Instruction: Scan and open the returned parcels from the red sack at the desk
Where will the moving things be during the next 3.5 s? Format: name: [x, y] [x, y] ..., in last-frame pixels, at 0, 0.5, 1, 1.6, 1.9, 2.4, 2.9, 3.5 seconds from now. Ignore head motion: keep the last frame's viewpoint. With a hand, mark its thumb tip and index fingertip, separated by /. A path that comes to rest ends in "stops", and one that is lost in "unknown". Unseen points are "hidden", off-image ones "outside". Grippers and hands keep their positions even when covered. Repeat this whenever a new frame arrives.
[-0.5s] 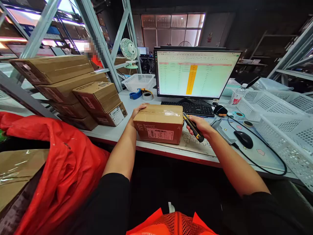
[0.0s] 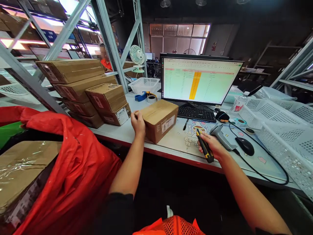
brown 'beauty' cardboard box: [159, 120] [156, 119] [156, 122] [156, 123] [157, 127] [156, 124] [163, 132] [158, 130]
black and yellow utility knife: [204, 146] [190, 126] [186, 127] [176, 105] [139, 108] [186, 115] [222, 149] [222, 149]
left hand: [144, 113]/[141, 111] [150, 107]/[145, 103] [154, 112]/[150, 108] [164, 124]/[160, 118] [164, 124]/[159, 119] [164, 124]/[159, 120] [164, 121]/[164, 117] [158, 105]/[158, 105]
right hand: [197, 134]/[198, 136] [183, 119]/[183, 114] [178, 119]/[175, 115] [176, 110]/[173, 106] [144, 110]/[143, 109] [188, 118]/[190, 120] [195, 130]/[192, 124] [169, 135]/[166, 129]

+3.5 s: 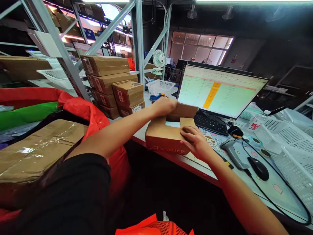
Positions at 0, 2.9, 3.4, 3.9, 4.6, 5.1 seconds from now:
grey barcode scanner: [235, 154] [235, 154] [235, 154] [235, 154] [229, 147] [229, 148]
white product box: hidden [192, 146] [192, 146] [206, 143] [172, 128] [209, 130]
left hand: [174, 107]/[173, 107] [292, 164]/[304, 135] unknown

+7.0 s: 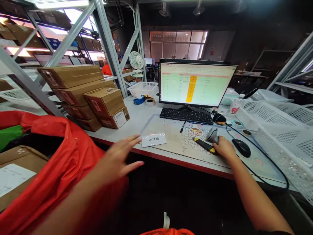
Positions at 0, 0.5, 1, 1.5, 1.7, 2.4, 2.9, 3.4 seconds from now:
grey barcode scanner: [214, 136] [212, 135] [198, 148] [208, 133] [212, 137] stops
small white labelled packet: [154, 139] [163, 133] [176, 132] [164, 134] stops
left hand: [150, 159]/[149, 136] [163, 139]/[162, 133] [175, 135]/[171, 127] [163, 133]/[163, 132] stops
right hand: [214, 142]/[218, 140] [211, 145]/[211, 143] [200, 156]/[199, 152] [212, 137]/[214, 130] [231, 138]/[236, 132] [236, 141]/[235, 138] stops

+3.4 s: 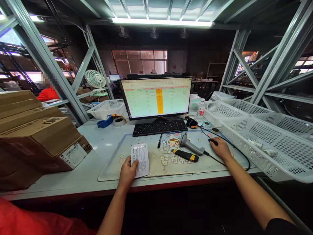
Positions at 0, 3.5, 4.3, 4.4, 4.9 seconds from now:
grey barcode scanner: [190, 144] [187, 145] [175, 160] [182, 143] [187, 146]
taped cardboard parcel with white label: hidden [8, 196] [142, 157] [142, 154] [143, 152]
left hand: [140, 158]/[138, 156] [7, 203]/outside [143, 157]/[122, 146] [145, 163]/[126, 150] [140, 166]/[132, 155]
right hand: [211, 141]/[209, 139] [191, 148]/[193, 140] [183, 159]/[181, 150] [187, 147]/[189, 141] [183, 131]/[182, 128]

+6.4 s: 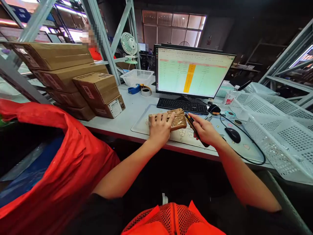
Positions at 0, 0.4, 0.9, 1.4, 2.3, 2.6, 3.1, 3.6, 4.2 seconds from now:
black and yellow utility knife: [197, 131] [191, 129] [206, 128] [202, 124] [162, 115] [207, 121] [203, 136] stops
taped cardboard parcel with white label: [171, 121] [172, 118] [170, 123] [171, 123] [172, 128] [172, 125] [176, 125] stops
left hand: [167, 128]/[174, 112] [165, 126]/[171, 110] [164, 134]/[156, 120] [164, 133]/[158, 119] [162, 134]/[161, 118] [161, 131]/[158, 114] [172, 123]/[170, 121] [173, 125]/[169, 123] [181, 127]/[175, 123]
right hand: [193, 122]/[188, 114] [192, 131]/[187, 122] [197, 117]/[196, 119] [191, 114]/[191, 118] [166, 115]/[166, 117] [208, 123]/[208, 124] [189, 117]/[188, 115] [174, 104]/[176, 107] [169, 107]/[178, 111]

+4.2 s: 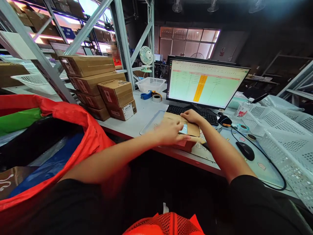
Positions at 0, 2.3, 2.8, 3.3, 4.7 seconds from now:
grey barcode scanner: [222, 138] [222, 138] [222, 138] [222, 138] [222, 127]

